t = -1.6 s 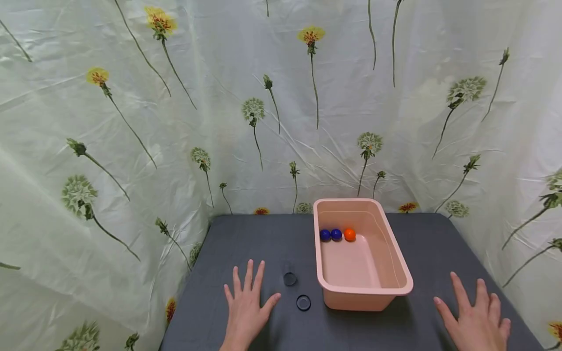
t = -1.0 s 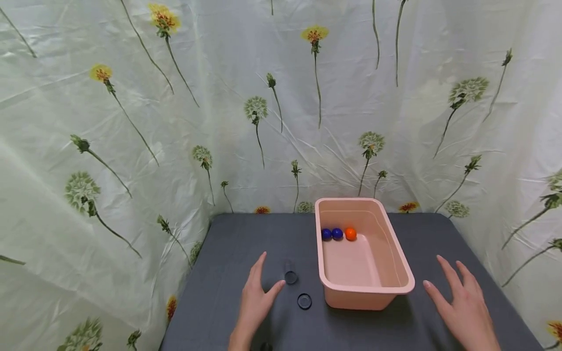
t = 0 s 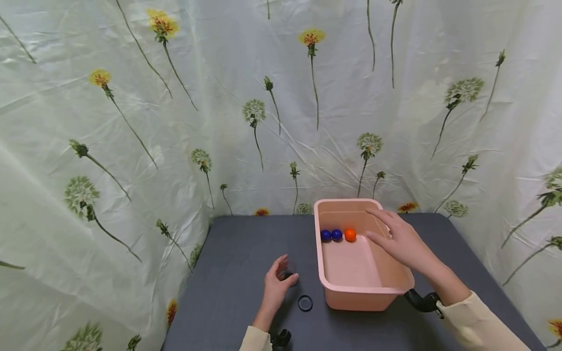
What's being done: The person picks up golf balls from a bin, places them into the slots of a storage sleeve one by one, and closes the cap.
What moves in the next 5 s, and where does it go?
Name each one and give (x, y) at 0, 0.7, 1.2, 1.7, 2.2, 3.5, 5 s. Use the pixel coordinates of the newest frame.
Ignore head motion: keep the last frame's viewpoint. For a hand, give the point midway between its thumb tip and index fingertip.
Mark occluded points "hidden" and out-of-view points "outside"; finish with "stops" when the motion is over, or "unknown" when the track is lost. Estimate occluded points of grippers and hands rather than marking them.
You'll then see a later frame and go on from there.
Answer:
clear plastic storage sleeve: (290, 272) (289, 271) (289, 270) (289, 269) (290, 268) (291, 264) (293, 257)
orange golf ball: (350, 235) (350, 235) (350, 235) (348, 234) (353, 245) (352, 241) (320, 236)
right hand: (365, 223) (346, 218) (344, 228) (347, 241) (353, 249) (348, 245) (316, 238)

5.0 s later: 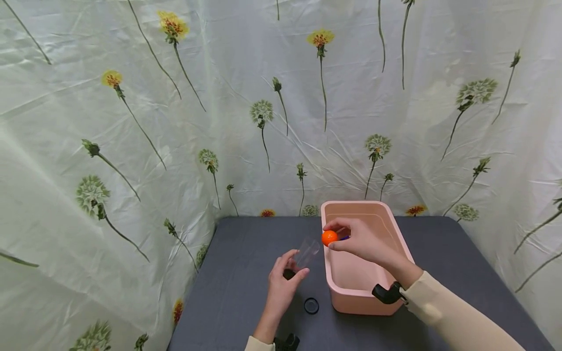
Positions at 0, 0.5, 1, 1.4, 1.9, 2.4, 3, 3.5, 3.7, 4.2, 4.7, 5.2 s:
orange golf ball: (329, 238) (324, 241) (323, 245) (296, 272) (295, 271) (293, 269) (293, 270) (293, 272) (291, 272) (290, 272) (285, 274) (287, 276)
blue golf ball: (343, 238) (343, 238) (343, 238) (343, 238) (343, 238) (343, 238) (343, 238) (351, 249) (351, 250) (349, 249) (349, 247) (348, 244)
right hand: (324, 240) (318, 244) (316, 248) (324, 235) (337, 226) (342, 234) (343, 240) (347, 252) (349, 254) (347, 254) (345, 252) (343, 248)

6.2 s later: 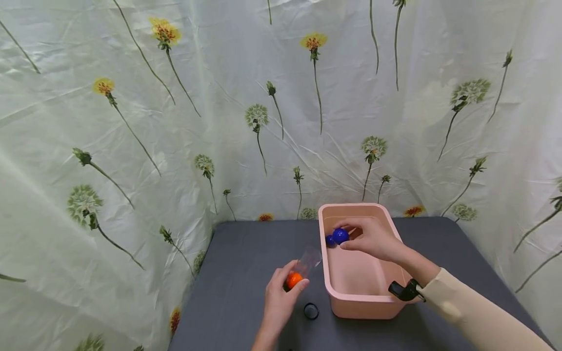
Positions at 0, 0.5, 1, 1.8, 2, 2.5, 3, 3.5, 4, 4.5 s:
blue golf ball: (341, 236) (327, 250) (324, 253) (306, 275) (305, 275) (303, 276) (302, 274) stops
blue golf ball: (330, 241) (330, 241) (330, 241) (330, 241) (330, 241) (330, 241) (330, 241) (331, 243) (337, 251) (339, 252)
right hand: (334, 240) (323, 252) (318, 256) (318, 255) (319, 251) (327, 231) (327, 231) (332, 243) (335, 254) (337, 256)

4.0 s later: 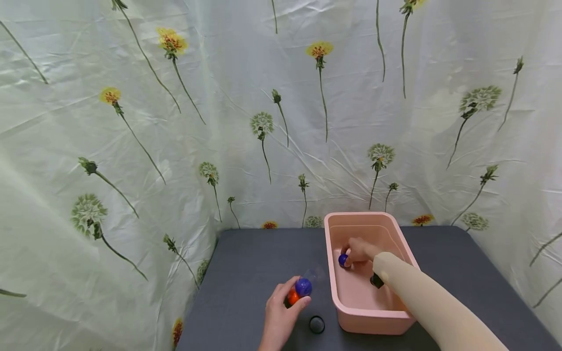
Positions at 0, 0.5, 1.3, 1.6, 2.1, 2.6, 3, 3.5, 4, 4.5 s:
clear plastic storage sleeve: (306, 285) (308, 286) (311, 288) (311, 288) (311, 289) (313, 287) (316, 288) (316, 291) (313, 292) (304, 292)
orange golf ball: (294, 296) (296, 298) (300, 300) (299, 300) (299, 301) (301, 300) (304, 301) (304, 302) (301, 303) (295, 303)
blue golf ball: (303, 287) (305, 288) (309, 290) (309, 291) (309, 291) (312, 290) (314, 291) (314, 293) (312, 294) (303, 293)
blue golf ball: (343, 260) (346, 262) (350, 258) (349, 257) (351, 262) (346, 266) (343, 274) (341, 277) (322, 285) (312, 285)
left hand: (303, 288) (305, 290) (310, 292) (310, 292) (309, 293) (312, 291) (314, 293) (315, 294) (313, 295) (304, 293)
right hand: (342, 263) (344, 265) (346, 262) (346, 261) (346, 265) (342, 270) (338, 277) stops

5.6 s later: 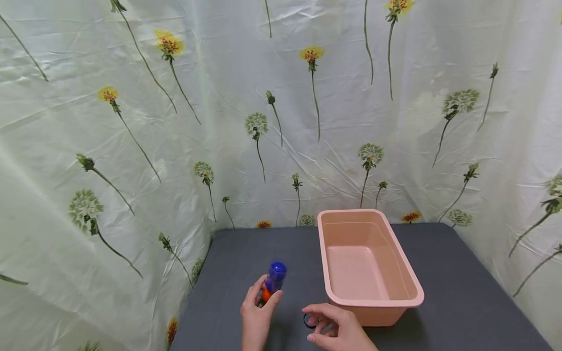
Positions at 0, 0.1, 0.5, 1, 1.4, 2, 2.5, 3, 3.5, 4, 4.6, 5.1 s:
clear plastic storage sleeve: (273, 283) (271, 283) (268, 285) (270, 288) (272, 289) (275, 290) (272, 290) (277, 290) (296, 296) (304, 300) (312, 307) (311, 303)
black round cap: (311, 320) (311, 320) (311, 320) (311, 319) (309, 329) (308, 336) (299, 330) (306, 314) (323, 294) (336, 283) (338, 284) (330, 290)
orange golf ball: (267, 294) (265, 294) (262, 297) (265, 300) (267, 300) (268, 302) (266, 302) (271, 302) (288, 306) (294, 309) (302, 315) (300, 312)
blue golf ball: (272, 284) (270, 284) (267, 286) (270, 289) (272, 290) (275, 290) (271, 291) (276, 291) (296, 297) (304, 301) (312, 307) (310, 304)
blue golf ball: (278, 272) (275, 272) (272, 274) (275, 277) (275, 277) (279, 279) (276, 278) (283, 279) (303, 286) (313, 291) (324, 300) (320, 295)
left hand: (271, 283) (269, 283) (266, 285) (268, 288) (270, 290) (272, 292) (270, 291) (276, 291) (297, 297) (305, 302) (315, 311) (313, 307)
right hand: (305, 324) (302, 329) (302, 328) (305, 325) (303, 331) (301, 343) (290, 335) (296, 316) (314, 296) (326, 285) (322, 287) (318, 297)

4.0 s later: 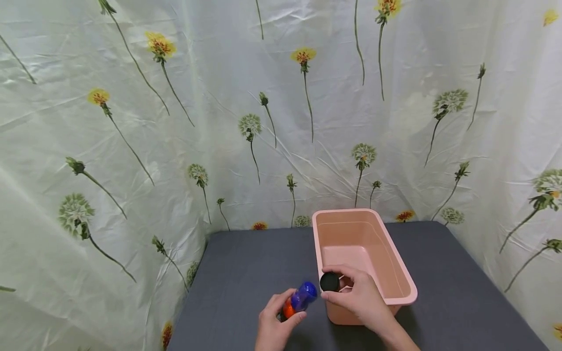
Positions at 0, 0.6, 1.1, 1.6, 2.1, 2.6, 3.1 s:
clear plastic storage sleeve: (299, 300) (307, 307) (306, 303) (304, 306) (299, 303) (296, 296) (288, 292)
black round cap: (330, 283) (332, 283) (324, 289) (322, 292) (316, 289) (306, 285) (289, 278)
blue golf ball: (299, 301) (307, 307) (305, 304) (304, 307) (298, 304) (295, 297) (287, 295)
blue golf ball: (307, 292) (319, 300) (315, 295) (313, 298) (308, 295) (300, 291) (289, 288)
left hand: (300, 302) (310, 311) (308, 307) (305, 309) (301, 306) (296, 300) (289, 296)
right hand: (320, 285) (316, 286) (313, 297) (310, 301) (305, 297) (303, 288) (324, 285)

